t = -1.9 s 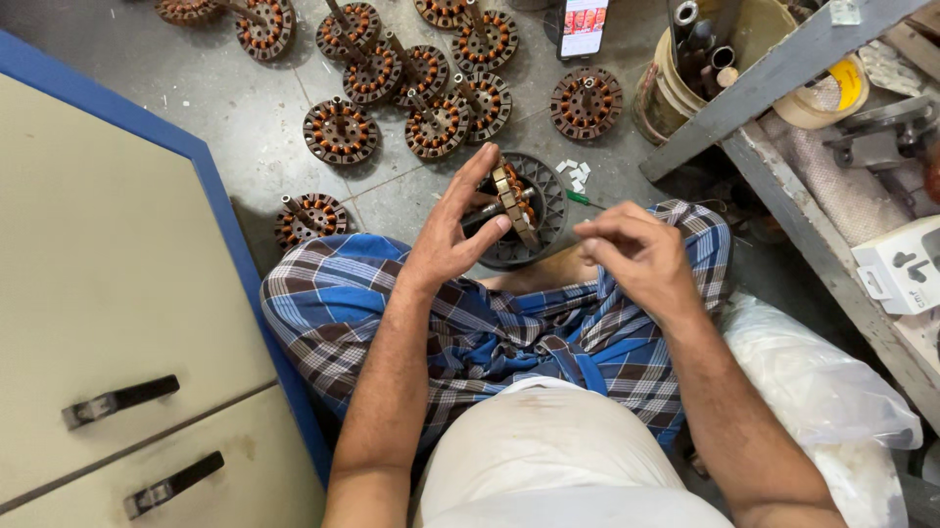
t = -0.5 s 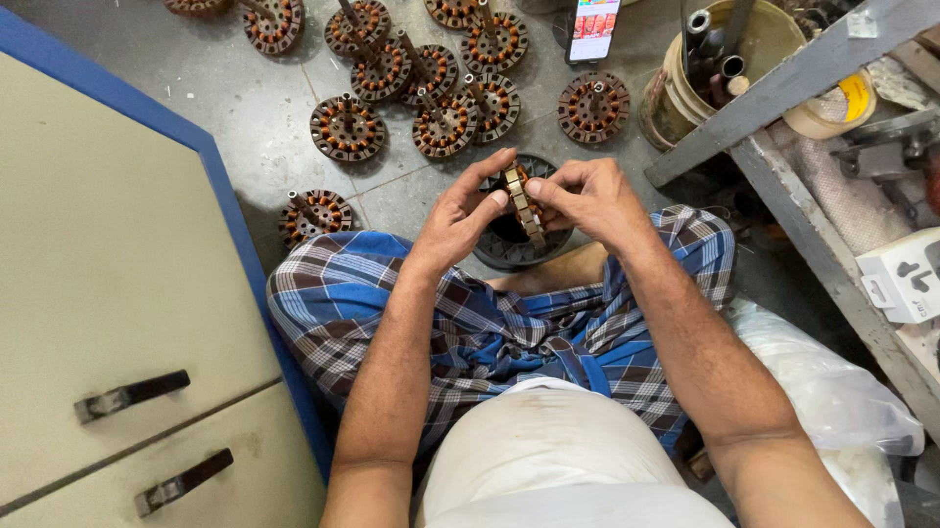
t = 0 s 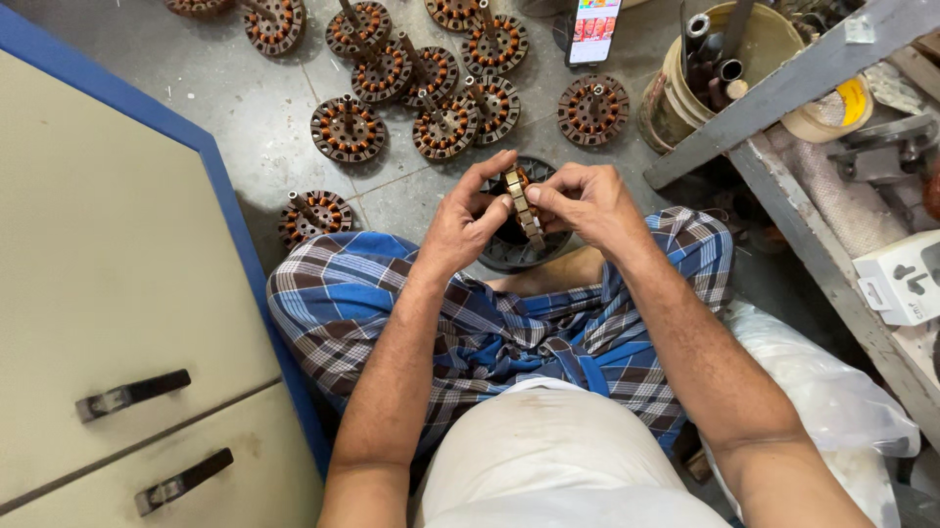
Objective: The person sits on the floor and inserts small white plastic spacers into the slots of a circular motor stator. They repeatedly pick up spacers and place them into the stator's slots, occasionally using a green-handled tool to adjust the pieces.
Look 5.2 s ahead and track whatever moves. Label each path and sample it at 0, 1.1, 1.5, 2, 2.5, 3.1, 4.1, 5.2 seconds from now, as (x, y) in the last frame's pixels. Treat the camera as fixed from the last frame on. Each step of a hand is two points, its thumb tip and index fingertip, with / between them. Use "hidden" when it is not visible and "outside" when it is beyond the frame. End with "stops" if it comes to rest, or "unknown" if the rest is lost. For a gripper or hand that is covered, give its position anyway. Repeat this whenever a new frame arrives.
small white plastic spacer: hidden (556, 268) (557, 219) (547, 205) (544, 203) (538, 202) hidden (532, 203)
left hand: (506, 202)/(508, 156) (545, 270)/(548, 263) (515, 221)/(508, 159) (531, 224)/(524, 151) (534, 223)/(524, 153) (520, 209)/(523, 156) (521, 225)/(507, 154) (517, 218)/(508, 202)
right hand: (534, 191)/(536, 197) (563, 273)/(560, 254) (564, 228)/(565, 210) (554, 215)/(557, 205) (548, 212)/(552, 205) (551, 217)/(549, 205) (549, 211)/(541, 198) (542, 204)/(536, 193)

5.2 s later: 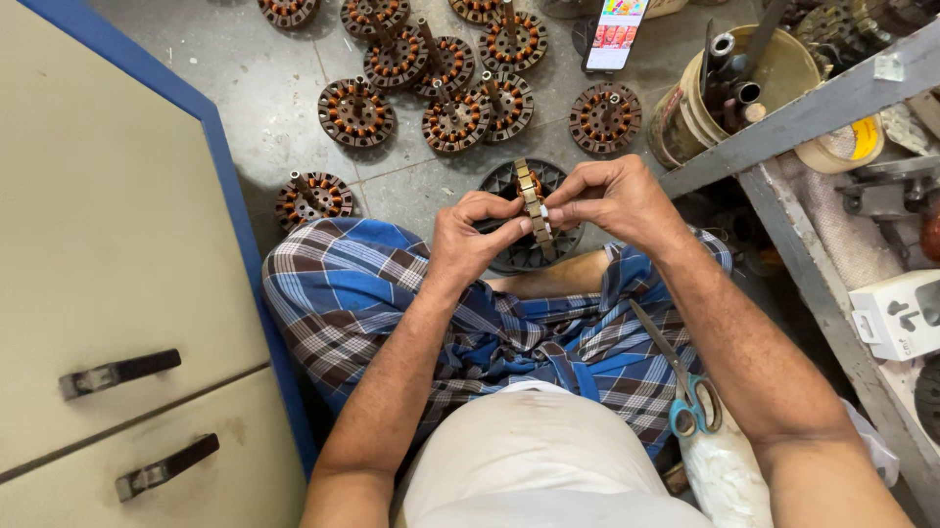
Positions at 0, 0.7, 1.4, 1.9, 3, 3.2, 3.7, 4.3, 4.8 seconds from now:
left hand: (527, 225)/(519, 208) (527, 226)/(523, 206) (522, 219)/(520, 208) (522, 218)/(522, 205) (546, 276)/(525, 155) (553, 279)/(534, 168) (532, 239)/(532, 169) (526, 240)/(528, 176) (527, 241)/(530, 176)
right hand: (554, 213)/(549, 202) (553, 214)/(550, 205) (551, 220)/(549, 210) (550, 217)/(554, 199) (605, 236)/(606, 218) (609, 231)/(605, 220) (617, 230)/(616, 209) (546, 229)/(545, 226) (546, 222)/(546, 226)

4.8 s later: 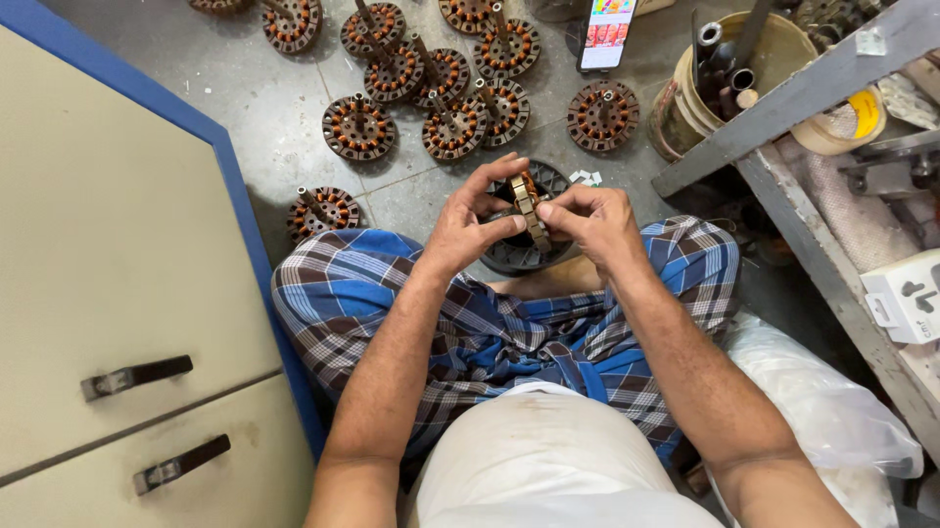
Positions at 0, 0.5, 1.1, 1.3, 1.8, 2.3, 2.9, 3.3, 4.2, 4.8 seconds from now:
small white plastic spacer: hidden hidden hidden hidden hidden hidden hidden (600, 183) (615, 234) (614, 254)
small white plastic spacer: hidden hidden hidden hidden hidden hidden hidden hidden (618, 234) (652, 257)
left hand: (523, 227)/(521, 163) (514, 213)/(520, 165) (505, 193)/(500, 143) (494, 185)/(498, 145) (480, 174)/(475, 143) (478, 183)/(473, 153) (467, 194)/(461, 166) (473, 207)/(471, 181) (597, 277)/(595, 250) (611, 312)/(608, 308)
right hand: (542, 208)/(543, 212) (538, 193)/(542, 210) (613, 170)/(611, 171) (625, 185)/(623, 176) (593, 207)/(587, 192) (593, 205)/(586, 190) (592, 195)/(595, 185) (601, 193)/(599, 177) (620, 243)/(626, 230) (624, 310)/(627, 298)

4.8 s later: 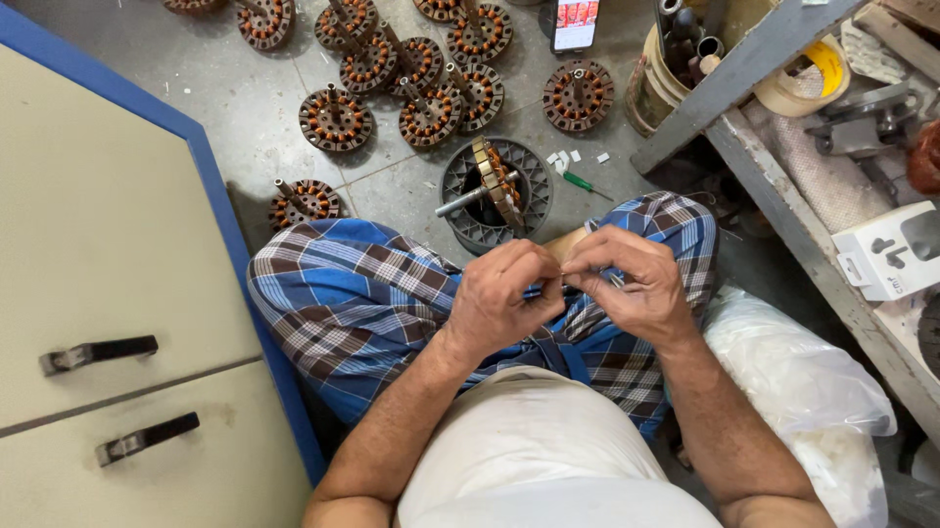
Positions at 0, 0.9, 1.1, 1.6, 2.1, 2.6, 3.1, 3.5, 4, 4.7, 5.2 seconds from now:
small white plastic spacer: (566, 227) (562, 258) (550, 255) (557, 268) (509, 230) (492, 183) (486, 179) (486, 180) hidden hidden (489, 179)
small white plastic spacer: (607, 229) (660, 259) (674, 273) (663, 270) (650, 266) stops
left hand: (557, 280)/(551, 274) (552, 265)/(549, 260) (543, 258)/(540, 254) (544, 275)/(541, 268) (500, 240)/(497, 228) (472, 196)/(459, 134) (473, 193)/(461, 135) (469, 192)/(462, 139) (473, 188)/(463, 143) (471, 190)/(462, 143) (469, 195)/(453, 136)
right hand: (570, 278)/(571, 264) (662, 259)/(661, 246) (672, 275)/(681, 260) (569, 281)/(566, 259) (526, 235)/(521, 222) (501, 192)/(499, 179) (493, 187)/(495, 177) (499, 192)/(493, 176) (499, 186)/(498, 172) (496, 189)/(487, 178) (501, 180)/(493, 168)

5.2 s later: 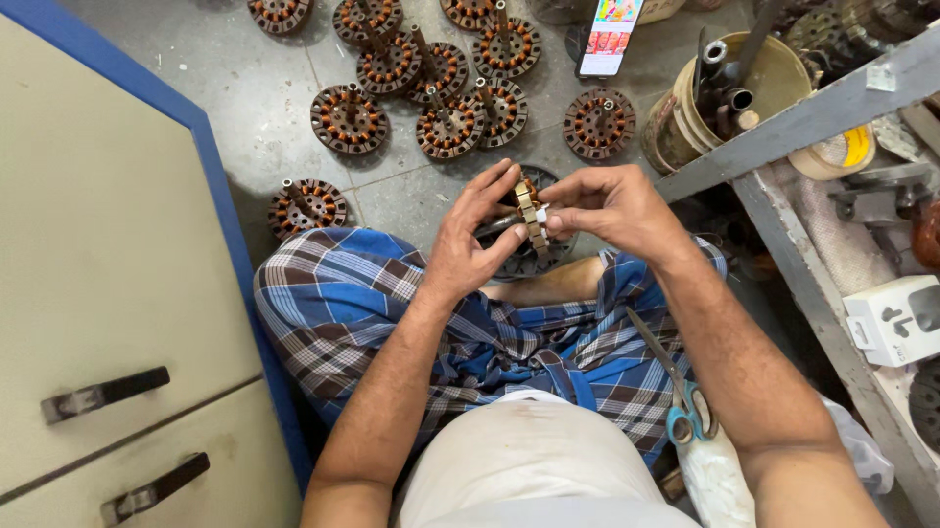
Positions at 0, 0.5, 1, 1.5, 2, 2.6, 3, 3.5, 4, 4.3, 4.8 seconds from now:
left hand: (523, 231)/(517, 168) (528, 231)/(520, 217) (524, 228)/(518, 214) (519, 222)/(517, 211) (549, 260)/(517, 154) (566, 278)/(543, 169) (538, 254)/(536, 179) (529, 246)/(529, 183) (530, 245)/(535, 185) stops
right hand: (555, 218)/(547, 203) (556, 216)/(550, 208) (549, 222)/(546, 212) (545, 220)/(548, 199) (675, 271)/(678, 260) (680, 321)/(694, 310) (670, 303)/(669, 287) (555, 237)/(556, 228) (555, 232)/(561, 229) (558, 234)/(555, 235) (553, 230)/(552, 235)

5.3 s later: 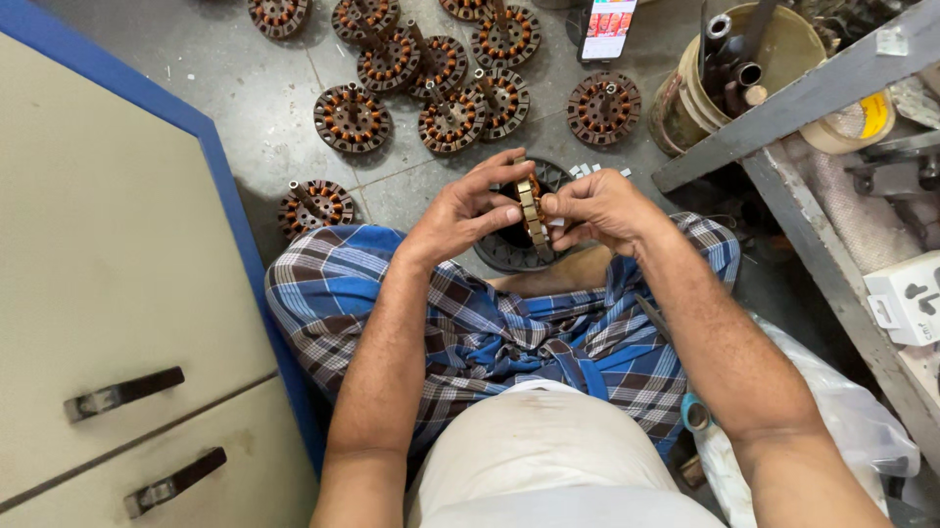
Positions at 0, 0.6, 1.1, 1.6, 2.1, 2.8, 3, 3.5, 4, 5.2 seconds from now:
small white plastic spacer: (555, 221) (559, 218) (557, 219) (587, 210) (561, 217) (550, 212) (549, 211) (544, 209) hidden hidden
left hand: (517, 214)/(528, 170) (516, 209)/(529, 168) (515, 208)/(529, 169) (509, 201)/(509, 150) (523, 230)/(519, 159) stops
right hand: (550, 201)/(549, 215) (550, 193)/(549, 212) (545, 196)/(550, 211) (579, 216)/(573, 198) (566, 229)/(562, 207) (556, 220)/(560, 208) (556, 220)/(560, 212) (548, 219)/(553, 212) (550, 220)/(553, 208) (552, 216)/(543, 200)

